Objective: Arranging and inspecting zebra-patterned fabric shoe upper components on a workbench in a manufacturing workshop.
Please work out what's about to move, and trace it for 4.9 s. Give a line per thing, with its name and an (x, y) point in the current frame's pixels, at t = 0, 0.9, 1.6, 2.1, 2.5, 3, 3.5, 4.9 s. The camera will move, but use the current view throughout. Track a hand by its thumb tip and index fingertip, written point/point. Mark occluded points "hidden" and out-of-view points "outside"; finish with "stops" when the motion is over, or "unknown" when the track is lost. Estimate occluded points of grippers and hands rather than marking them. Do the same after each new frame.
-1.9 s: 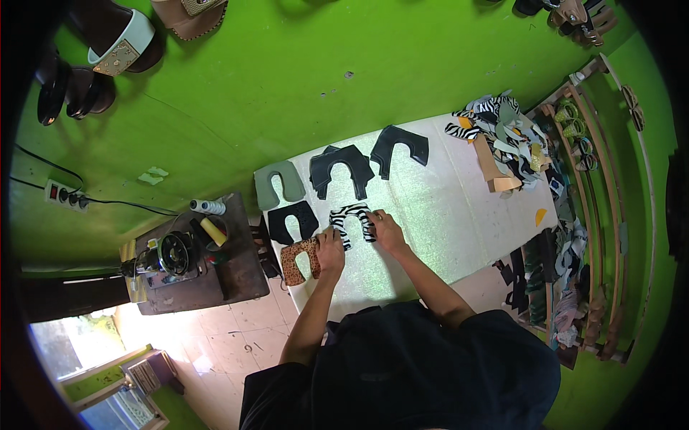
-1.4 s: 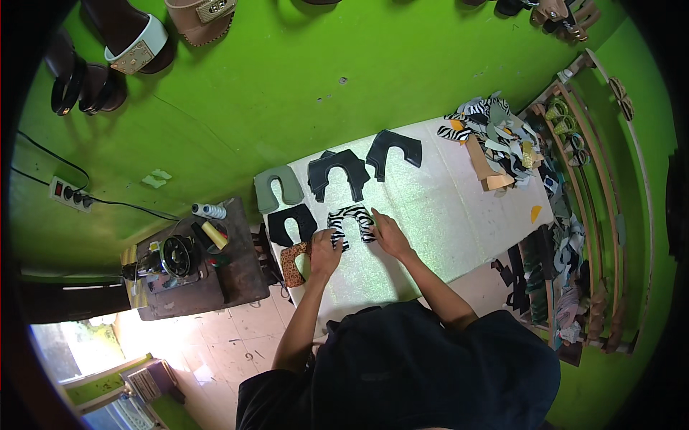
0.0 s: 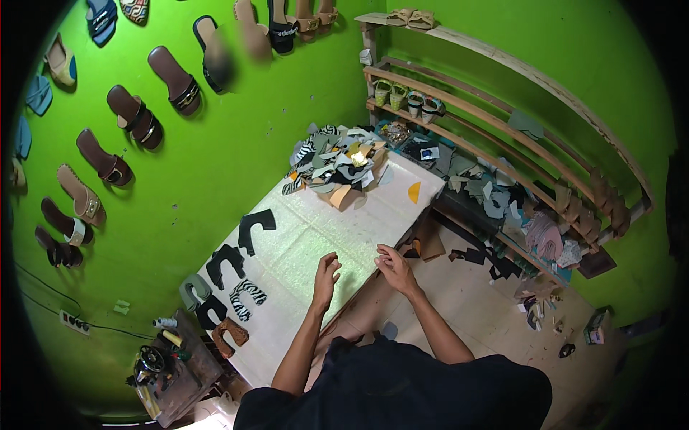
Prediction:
zebra-patterned U-shaped shoe upper: (294, 186) (294, 186) (294, 186) (295, 189) (281, 184) (303, 181) (301, 220) (255, 317)
left hand: (337, 260)/(339, 254) (332, 211)/(333, 209) (302, 196)/(304, 198) (304, 194)/(303, 193) (291, 190)/(289, 188) (297, 189)/(294, 181) (291, 235)/(274, 242) (269, 349)/(263, 344)
right hand: (376, 260)/(379, 247) (372, 204)/(373, 194) (321, 184)/(320, 177) (314, 182)/(312, 177) (315, 177)/(312, 171) (309, 177)/(300, 168) (308, 211)/(304, 211) (284, 312)/(265, 307)

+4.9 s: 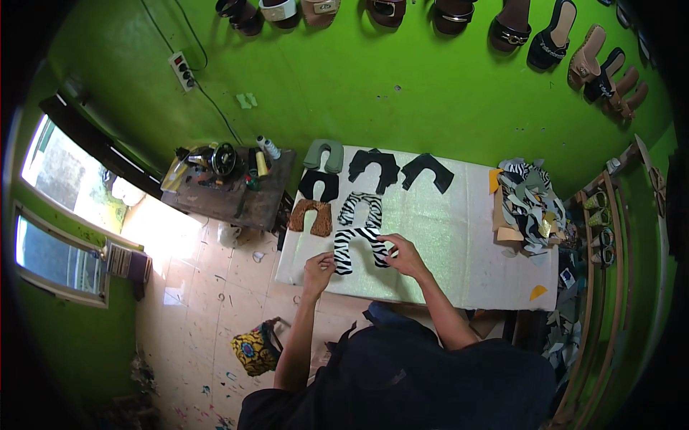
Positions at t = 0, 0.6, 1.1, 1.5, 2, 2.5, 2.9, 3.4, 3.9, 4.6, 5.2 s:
zebra-patterned U-shaped shoe upper: (358, 235) (360, 207) (365, 199) (367, 202) (368, 205) (367, 199) stops
left hand: (335, 265)/(334, 256) (336, 236)/(336, 226) (340, 223)/(345, 214) (342, 223)/(350, 213) (344, 225)/(350, 215) (352, 219)/(353, 208) (384, 216)/(389, 212) (441, 260)/(444, 254) (491, 286)/(491, 275) (518, 225)/(515, 220) (529, 187)/(524, 185)
right hand: (386, 260)/(378, 239) (383, 240)/(378, 218) (378, 229)/(379, 209) (378, 229)/(379, 211) (376, 231)/(381, 215) (381, 221)/(393, 206) (406, 234)/(426, 225) (459, 286)/(477, 278) (506, 310)/(519, 303) (540, 257)/(550, 250) (546, 204)/(551, 197)

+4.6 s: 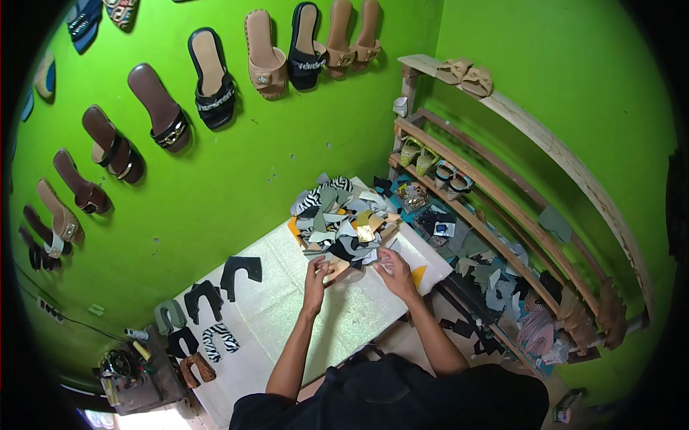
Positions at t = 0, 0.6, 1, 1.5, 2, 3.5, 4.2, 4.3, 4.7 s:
zebra-patterned U-shaped shoe upper: hidden hidden hidden hidden hidden (348, 219) (335, 225) (327, 233) (293, 306)
bunch of zebra and grey fabric pieces: (324, 192) (324, 192) (325, 195) (326, 197) (320, 191) (342, 214) stops
left hand: (325, 266)/(325, 259) (323, 212)/(321, 212) (316, 214)/(301, 212) (323, 211)/(302, 211) (315, 198)/(303, 203) (348, 230)/(340, 236) (322, 247)/(318, 243) (318, 262)/(315, 259) (295, 338)/(287, 332)
right hand: (375, 267)/(382, 250) (353, 209)/(355, 197) (341, 198)/(346, 187) (331, 192)/(340, 185) (327, 191)/(335, 183) (360, 212)/(366, 202) (344, 214)/(338, 206) (338, 222)/(335, 215) (325, 302)/(307, 292)

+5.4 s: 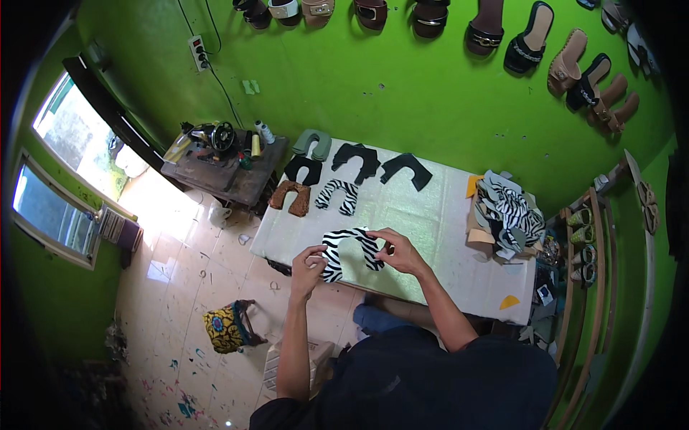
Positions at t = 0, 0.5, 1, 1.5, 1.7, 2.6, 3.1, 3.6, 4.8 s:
zebra-patterned U-shaped shoe upper: (351, 236) (336, 201) (337, 191) (345, 187) (348, 190) (349, 195) (345, 187) stops
left hand: (327, 262)/(326, 249) (311, 225)/(313, 210) (309, 208)/(317, 198) (318, 199)/(328, 190) (322, 203)/(332, 194) (329, 211)/(333, 199) (328, 195)/(332, 188) (370, 196)/(382, 198) (488, 232)/(489, 228)
right hand: (380, 258)/(369, 234) (360, 221)/(352, 199) (351, 214)/(349, 195) (352, 208)/(355, 192) (354, 211)/(357, 196) (353, 217)/(360, 205) (357, 199)/(375, 195) (404, 238)/(423, 237) (507, 268)/(517, 264)

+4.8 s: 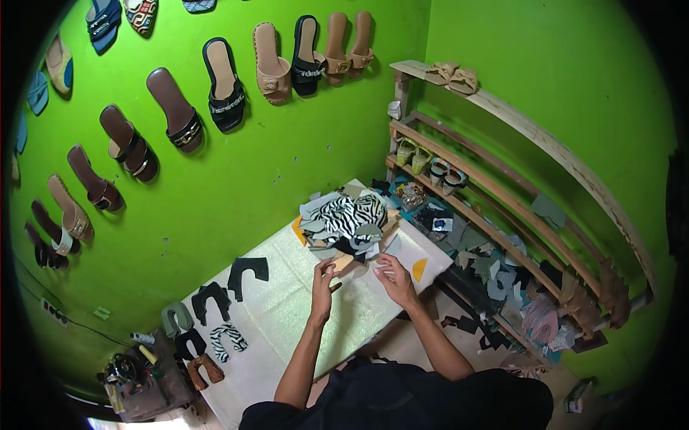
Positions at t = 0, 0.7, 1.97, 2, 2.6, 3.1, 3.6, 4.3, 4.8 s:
zebra-patterned U-shaped shoe upper: (342, 215) (342, 208) (333, 200) (332, 200) (296, 258) (272, 352) (243, 369) (218, 345) (218, 332)
left hand: (329, 268)/(330, 260) (335, 224)/(334, 222) (311, 213)/(299, 209) (315, 216)/(304, 211) (291, 288)/(289, 285) (280, 382)/(268, 373) (258, 400)/(244, 388) (225, 374)/(217, 363) (217, 358)/(213, 347)
right hand: (375, 271)/(381, 256) (356, 221)/(360, 213) (343, 199)/(338, 196) (342, 200)/(337, 196) (331, 269)/(315, 245) (308, 348)/(286, 338) (280, 365)/(258, 359) (246, 350)/(233, 343) (241, 344)/(230, 333)

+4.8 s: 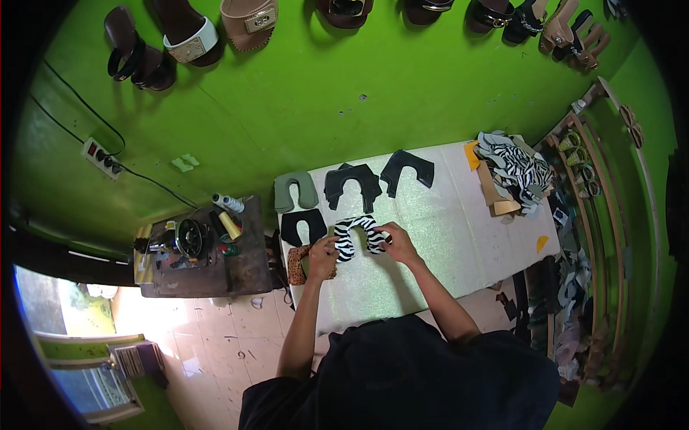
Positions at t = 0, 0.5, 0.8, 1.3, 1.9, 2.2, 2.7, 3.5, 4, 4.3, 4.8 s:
left hand: (337, 254)/(338, 239) (339, 250)/(341, 237) (339, 251)/(343, 237) (343, 254)/(344, 240) (379, 241)/(384, 230) (433, 254)/(435, 241) (512, 263)/(509, 253) (534, 208)/(530, 203) (529, 185)/(523, 182) (530, 185)/(523, 182) (533, 180)/(529, 180)
right hand: (381, 247)/(374, 231) (379, 244)/(374, 230) (377, 248)/(375, 232) (377, 248)/(375, 231) (422, 252)/(433, 234) (469, 269)/(480, 254) (529, 282)/(536, 268) (551, 229)/(554, 219) (542, 190)/(543, 184) (537, 184)/(540, 180) (545, 171)/(547, 171)

